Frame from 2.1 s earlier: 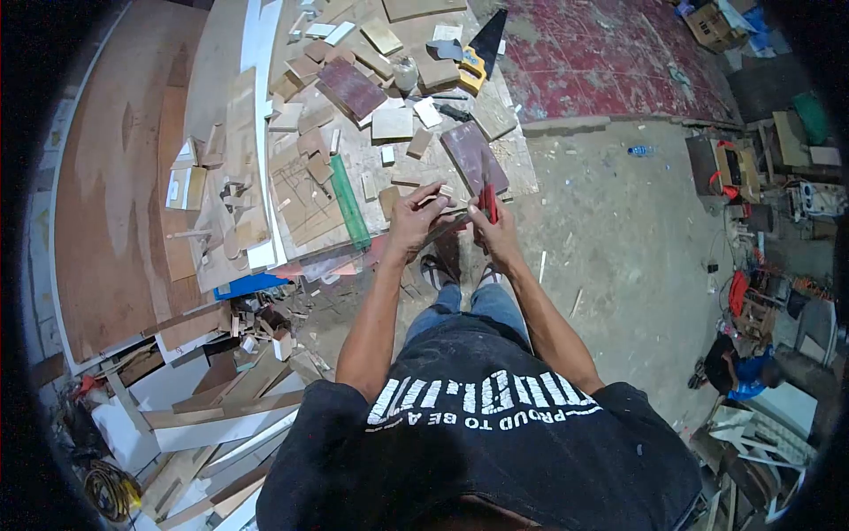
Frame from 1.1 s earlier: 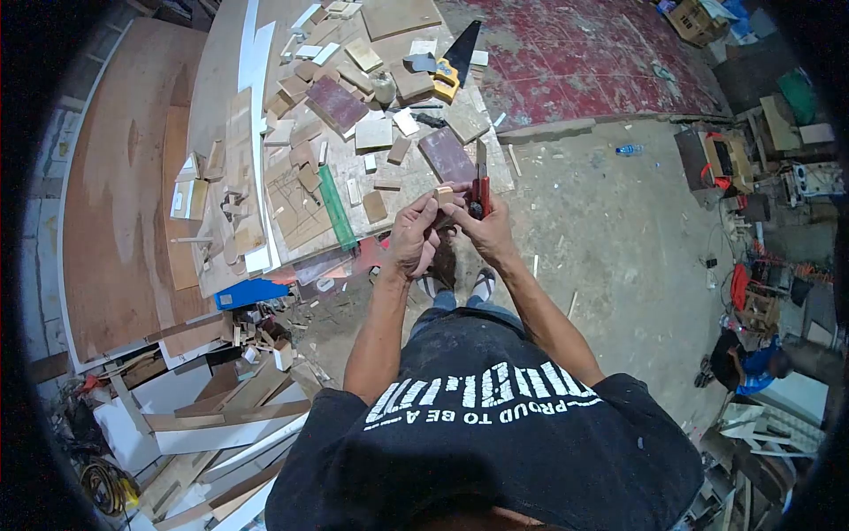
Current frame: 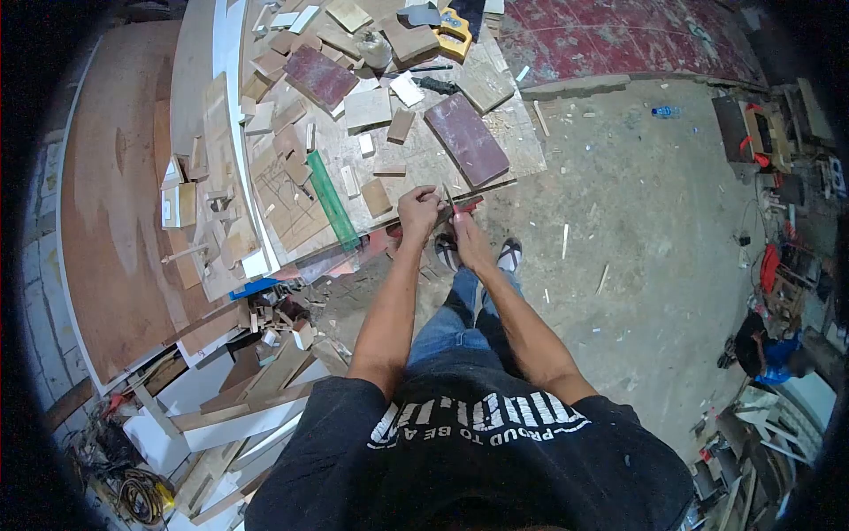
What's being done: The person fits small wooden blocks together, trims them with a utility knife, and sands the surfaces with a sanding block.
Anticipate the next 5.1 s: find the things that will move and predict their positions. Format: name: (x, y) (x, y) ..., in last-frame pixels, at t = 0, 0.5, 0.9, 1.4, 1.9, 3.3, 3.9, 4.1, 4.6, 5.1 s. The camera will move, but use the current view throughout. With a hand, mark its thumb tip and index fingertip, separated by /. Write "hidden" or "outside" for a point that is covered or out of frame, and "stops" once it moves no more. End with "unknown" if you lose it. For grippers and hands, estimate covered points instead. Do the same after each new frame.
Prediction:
small wooden block: (438, 194) (439, 194) (439, 194) (439, 193) (439, 196) (440, 192) (404, 206) (374, 237) (360, 233) (410, 177)
red utility knife: (454, 207) (455, 210) (455, 211) (458, 210) (459, 209) (464, 208) (428, 162) (425, 160) (442, 173) (442, 173)
left hand: (437, 190)/(436, 189) (439, 190)/(435, 190) (440, 188)/(439, 190) (438, 190)/(440, 190) (440, 189)/(438, 189) (440, 193)/(436, 185) (404, 210)/(400, 203) (380, 237)/(375, 234) (373, 243)/(372, 239) (413, 171)/(411, 171)
right hand: (458, 216)/(456, 219) (459, 218)/(458, 219) (459, 218)/(459, 217) (461, 216)/(464, 216) (461, 213)/(463, 215) (465, 210)/(470, 218) (434, 182)/(436, 158) (431, 180)/(429, 156) (441, 39)/(448, 30) outside

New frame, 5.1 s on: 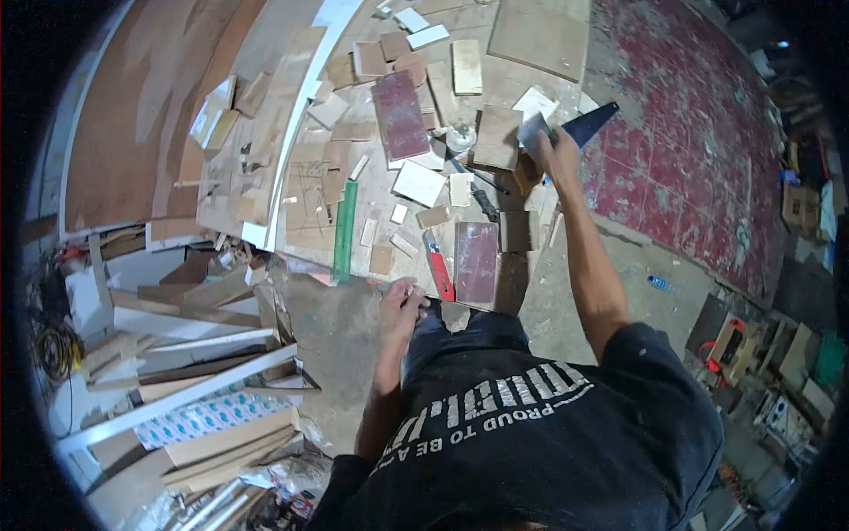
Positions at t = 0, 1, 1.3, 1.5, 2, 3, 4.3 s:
small wooden block: (415, 291) hidden hidden hidden hidden hidden (475, 246)
maroon sandpaper sheet with gray backing: (533, 134) (359, 314) (416, 281) (442, 275) (480, 277) (468, 277) (510, 270)
flat rectangular wood block: (432, 216) (436, 209) (428, 239) (465, 263) (494, 265) hidden hidden
left hand: (420, 290)/(419, 285) (351, 318)/(348, 305) (401, 286)/(403, 265) (443, 273)/(444, 252) (461, 264)/(491, 244) (471, 291)/(477, 263) (472, 267)/(480, 238)
right hand: (541, 132)/(546, 135) (439, 223)/(431, 207) (439, 264)/(435, 245) (462, 297)/(466, 269) (485, 299)/(503, 278) (476, 298)/(483, 273) (513, 274)/(519, 249)

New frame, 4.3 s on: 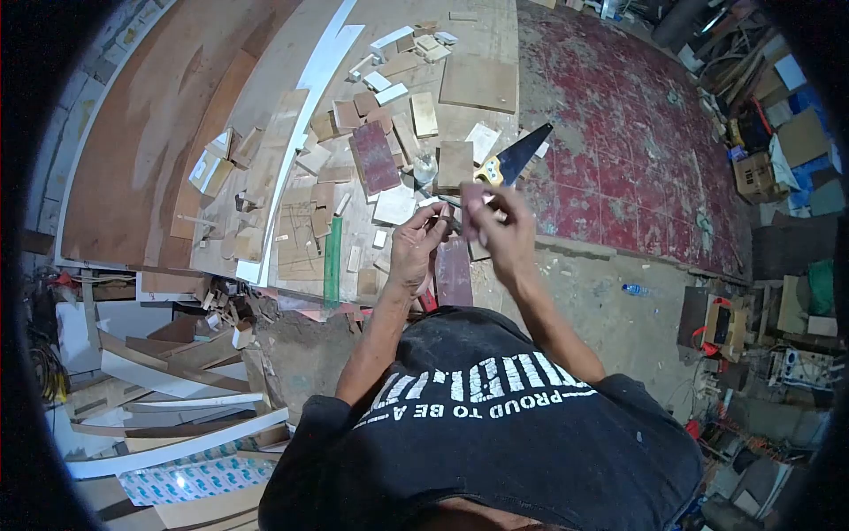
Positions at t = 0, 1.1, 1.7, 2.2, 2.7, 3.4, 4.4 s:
maroon sandpaper sheet with gray backing: (472, 210) (471, 203) (469, 197) (464, 216) (484, 184) (452, 214) (475, 187)
left hand: (445, 226)/(447, 206) (455, 220)/(461, 198) (454, 220)/(456, 200) (449, 216)/(447, 195) (441, 221)/(440, 196) (435, 214)/(433, 191) (438, 211)/(435, 190)
right hand: (474, 205)/(475, 195) (473, 200)/(476, 189) (470, 196)/(475, 176) (467, 209)/(467, 200) (488, 182)/(488, 170) (451, 205)/(455, 196) (478, 187)/(482, 171)

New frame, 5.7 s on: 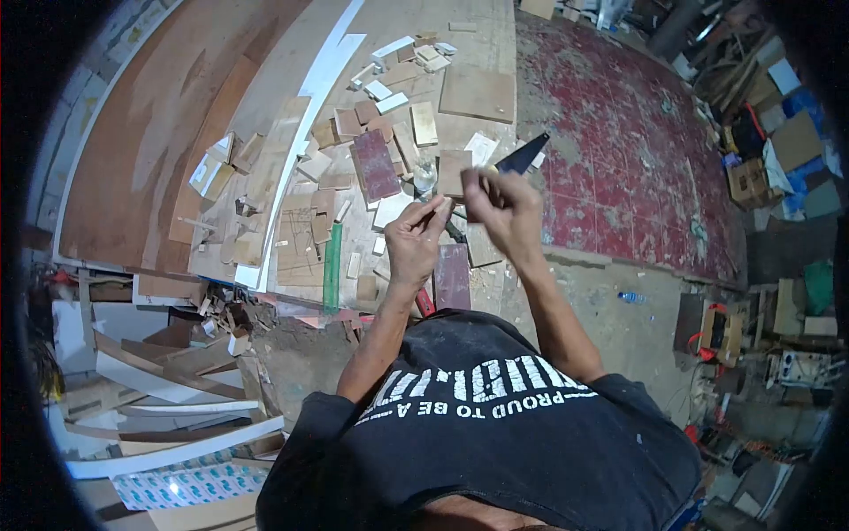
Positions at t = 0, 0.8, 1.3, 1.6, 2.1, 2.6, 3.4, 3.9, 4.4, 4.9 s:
small wooden block: (447, 203) (443, 202) (429, 199) (435, 206) (435, 214) (428, 205) (443, 212) (430, 203) stops
maroon sandpaper sheet with gray backing: (472, 190) (458, 178) (458, 192) (458, 176) (442, 193) (455, 200) (449, 191) (450, 201) (442, 181) (451, 182)
left hand: (444, 215)/(443, 197) (432, 212)/(435, 198) (435, 210)/(433, 192) (440, 218)/(436, 198) (439, 225)/(439, 204) (426, 217)/(427, 194) (444, 226)/(445, 205) (433, 211)/(431, 194) (429, 218)/(429, 196) (436, 218)/(434, 191)
right hand: (472, 190)/(476, 175) (457, 173)/(458, 168) (458, 195)/(460, 178) (464, 168)/(461, 163) (445, 184)/(440, 188) (462, 199)/(459, 182) (450, 183)/(446, 180) (454, 191)/(454, 191) (443, 178)/(444, 172) (456, 184)/(461, 169)

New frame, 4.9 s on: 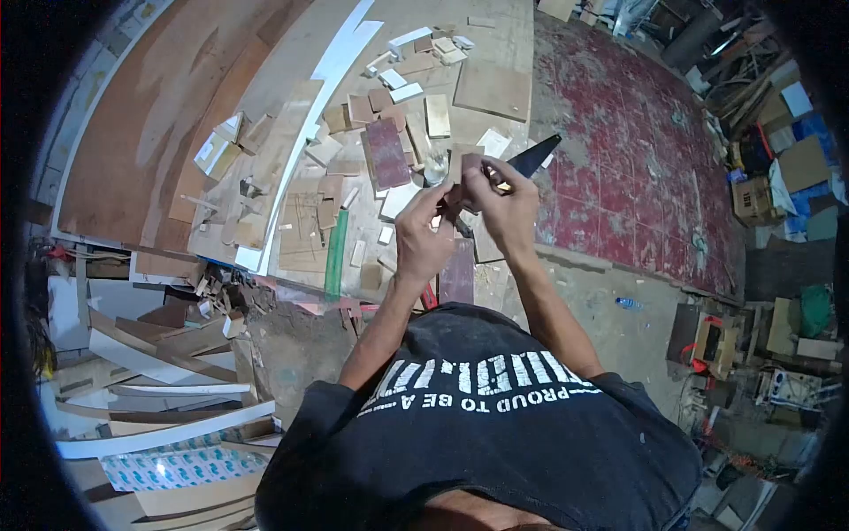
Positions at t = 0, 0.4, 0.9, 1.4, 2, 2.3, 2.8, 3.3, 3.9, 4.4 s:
maroon sandpaper sheet with gray backing: (471, 177) (485, 174) (471, 172) (451, 188) (454, 187) (458, 202) (468, 181) (473, 164) (467, 171) (471, 174)
left hand: (452, 212)/(452, 184) (456, 212)/(455, 190) (454, 210)/(451, 191) (437, 202)/(442, 189) (439, 197)/(439, 183) (440, 198)/(440, 183) (427, 185)/(440, 181) (460, 201)/(468, 194) (448, 215)/(461, 191) (445, 205)/(450, 188)
right hand: (477, 179)/(481, 164) (486, 166)/(487, 163) (472, 171)/(474, 158) (454, 202)/(462, 173) (455, 184)/(462, 162) (457, 203)/(464, 179) (471, 180)/(470, 163) (472, 160)/(474, 157) (469, 177)/(475, 156) (478, 169)/(478, 157)

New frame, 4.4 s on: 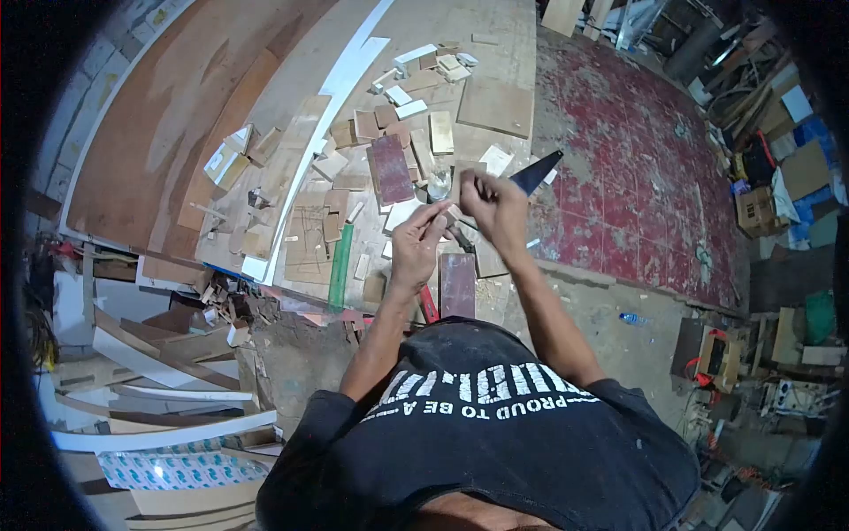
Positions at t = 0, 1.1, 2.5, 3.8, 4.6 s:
small wooden block: (452, 210) (386, 238) (333, 250) (327, 227) (307, 233)
maroon sandpaper sheet with gray backing: (468, 189) (450, 269) (440, 270) stops
left hand: (444, 219)/(450, 202) (396, 247)/(382, 232) (335, 259)/(328, 238) (304, 232)/(311, 218) (300, 240)/(298, 226)
right hand: (476, 184)/(476, 172) (455, 282)/(455, 264) (340, 250)/(339, 242) (332, 237)/(332, 219) (312, 247)/(317, 233)

